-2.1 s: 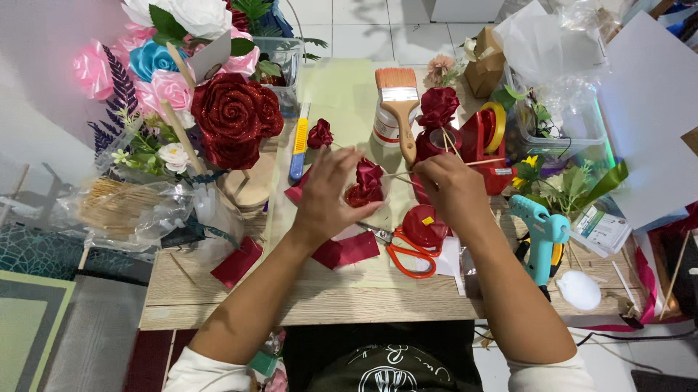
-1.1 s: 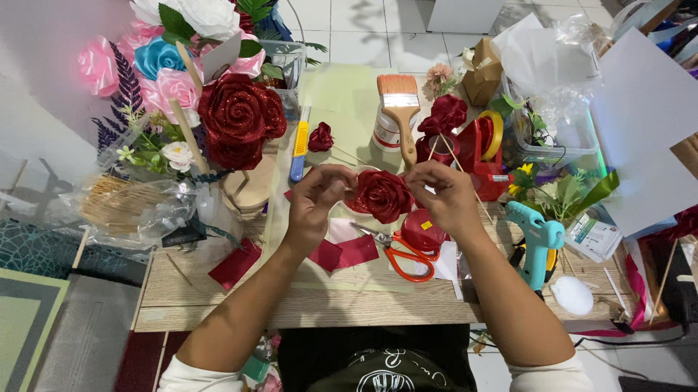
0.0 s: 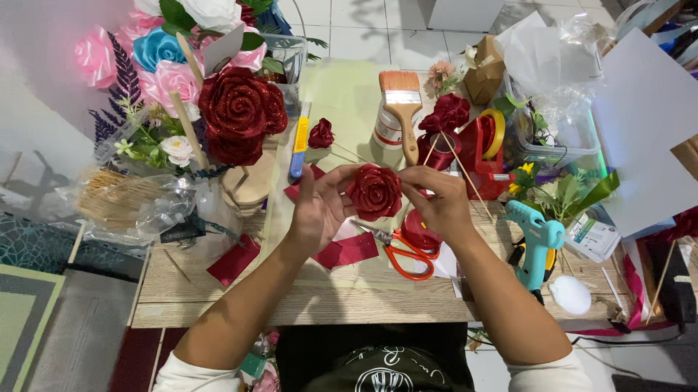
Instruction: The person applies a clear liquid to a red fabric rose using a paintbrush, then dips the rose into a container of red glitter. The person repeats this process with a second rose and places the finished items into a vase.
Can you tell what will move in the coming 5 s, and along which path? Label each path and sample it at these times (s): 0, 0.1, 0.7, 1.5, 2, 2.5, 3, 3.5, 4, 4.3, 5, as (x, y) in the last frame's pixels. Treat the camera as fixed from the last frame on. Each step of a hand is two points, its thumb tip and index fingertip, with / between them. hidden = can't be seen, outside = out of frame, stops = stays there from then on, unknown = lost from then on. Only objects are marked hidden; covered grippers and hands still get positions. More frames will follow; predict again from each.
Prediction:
glittered red fabric rose on a stick: (374, 192) (379, 195) (392, 199) (379, 194) (443, 157) (393, 195) (386, 194) (382, 196) (389, 187) (381, 187) (363, 183)
left hand: (300, 163)/(366, 165) (287, 170)/(371, 160) (289, 198)/(379, 173) (274, 173)/(369, 169) (325, 156)/(336, 148) (347, 192)/(364, 181) (357, 192)/(358, 183) (350, 186)/(353, 183) (356, 178)/(355, 169) (344, 192)/(353, 158) (364, 213)/(362, 146)
right hand: (398, 184)/(392, 179) (402, 182)/(394, 177) (400, 185)/(398, 178) (403, 187)/(395, 177) (436, 179)/(443, 175) (383, 184)/(388, 168) (385, 174)/(384, 166) (384, 174)/(383, 168) (414, 147)/(411, 145) (436, 155)/(431, 153) (413, 181)/(414, 176)

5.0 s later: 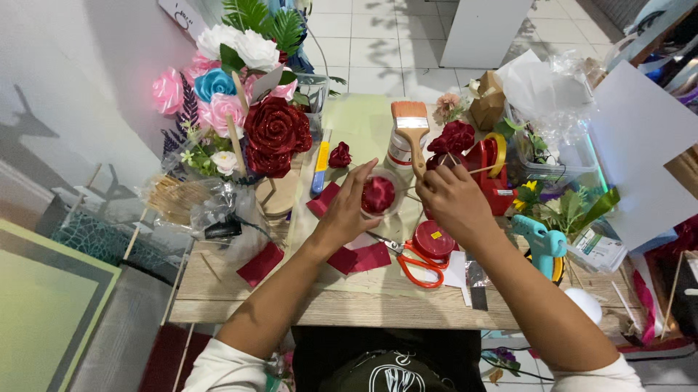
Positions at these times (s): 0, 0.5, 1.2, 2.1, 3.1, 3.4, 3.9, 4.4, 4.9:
glittered red fabric rose on a stick: (377, 194) (375, 192) (372, 189) (376, 195) (369, 185) (370, 180) (378, 181) (389, 171) (387, 175)
clear cup of red glitter: (378, 197) (378, 195) (377, 190) (380, 197) (370, 188) (364, 183) (371, 185) stops
left hand: (378, 220)/(377, 159) (378, 216)/(384, 163) (382, 216)/(356, 151) (385, 222)/(370, 155) (379, 213)/(351, 148) (379, 203)/(337, 143) (383, 206)/(340, 145) (386, 204)/(339, 145) (389, 206)/(340, 145)
right hand: (422, 192)/(424, 188) (403, 191)/(404, 190) (407, 184)/(410, 184) (420, 188)/(421, 192) (419, 173)/(416, 177) (417, 185)/(417, 183) (425, 202)/(421, 196) stops

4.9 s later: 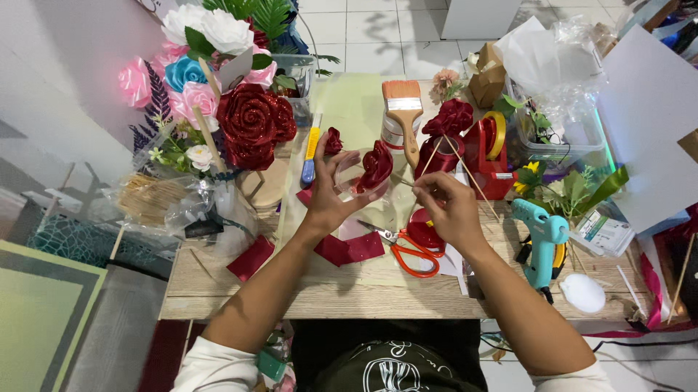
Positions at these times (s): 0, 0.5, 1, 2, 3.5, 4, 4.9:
glittered red fabric rose on a stick: (376, 164) (383, 161) (405, 128) (249, 141) (249, 108) (229, 116) (40, 32)
clear cup of red glitter: (362, 179) (367, 190) stops
translucent vase with bagged skewers and flower sprigs: (195, 207) (195, 207) (195, 207) (160, 237) (126, 246) (23, 307) (23, 307)
left hand: (378, 198)/(324, 135) (376, 211)/(341, 147) (357, 225)/(347, 181) (226, 248)/(111, 254) (216, 183)/(194, 155) (207, 172)/(192, 142) (68, 73)/(89, 79)
right hand: (416, 191)/(415, 186) (424, 182)/(424, 176) (424, 168)/(426, 160) (250, 186)/(248, 183) (234, 130)/(245, 140) (229, 140)/(246, 155) (220, 165)/(211, 162)

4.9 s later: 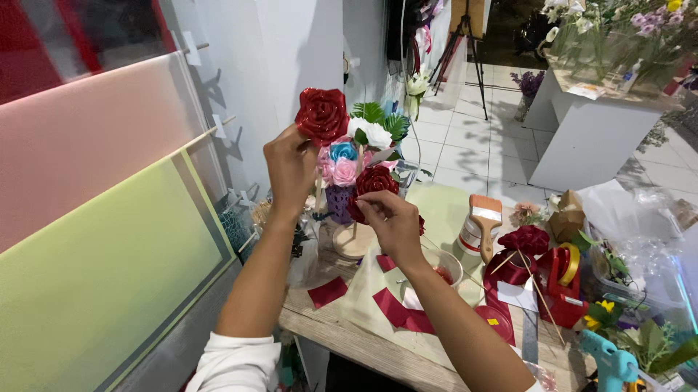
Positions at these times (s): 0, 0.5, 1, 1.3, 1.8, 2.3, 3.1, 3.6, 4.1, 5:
glittered red fabric rose on a stick: (322, 115) (333, 120) (328, 119) (328, 128) (326, 125) (313, 141) (316, 191) (327, 185) (344, 191) (339, 184)
left hand: (319, 134)/(329, 138) (325, 141)/(334, 139) (323, 140)/(329, 139) (325, 149)/(331, 148) (326, 151)/(334, 154) (316, 164)/(324, 180) (323, 206)/(331, 211) (328, 200)/(338, 206) (344, 201)/(349, 195) (339, 202)/(337, 189)
right hand: (361, 202)/(358, 198) (354, 213)/(351, 209) (358, 212)/(355, 207) (360, 216)/(358, 212) (361, 218)/(359, 215) (375, 224)/(373, 219) (389, 222)/(389, 217) (391, 220)/(390, 215) (394, 219)/(394, 215) (398, 218)/(394, 214)

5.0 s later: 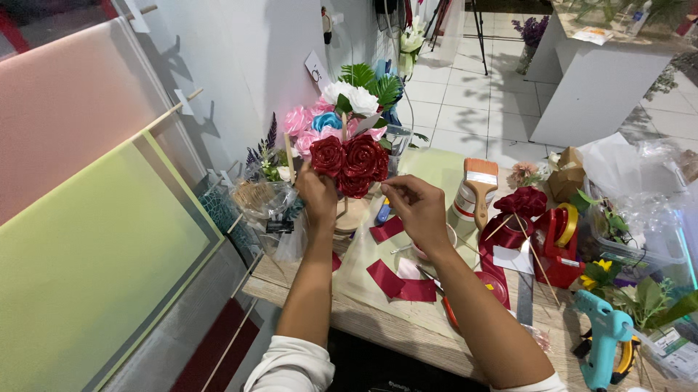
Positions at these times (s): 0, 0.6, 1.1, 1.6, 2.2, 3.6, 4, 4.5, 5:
plain red fabric rose on a stick: (413, 192) (413, 192) (413, 192) (413, 192) (413, 192) (413, 192) (412, 174) (456, 210) (423, 214)
left hand: (328, 174)/(324, 160) (321, 165)/(326, 168) (326, 174)/(329, 167) (344, 201)/(333, 178) (460, 255)/(462, 245) (429, 222)/(429, 228) (438, 200)/(444, 198) (443, 196)/(453, 200) (418, 207)/(425, 210)
right hand: (386, 188)/(382, 184) (384, 188)/(381, 183) (386, 186)/(384, 182) (397, 181)/(396, 176) (489, 226)/(488, 222) (474, 247)/(475, 246) (468, 251)/(468, 249) (497, 239)/(500, 237) (481, 220)/(471, 202)

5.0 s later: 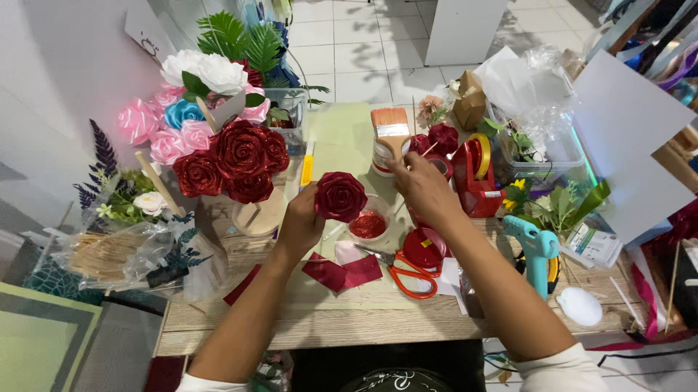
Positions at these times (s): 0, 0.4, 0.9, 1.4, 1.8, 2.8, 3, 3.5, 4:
wide wooden paintbrush: (393, 137) (396, 140) (433, 122) (455, 123) (449, 115) (423, 111) (424, 108) (430, 114) (411, 119)
right hand: (401, 182)/(385, 165) (400, 170)/(397, 152) (469, 139)/(458, 130) (496, 131)/(485, 127) (495, 119)/(479, 117) (455, 100)/(445, 109) (450, 97)/(442, 105) (468, 106)/(457, 116) (440, 105)/(432, 115)

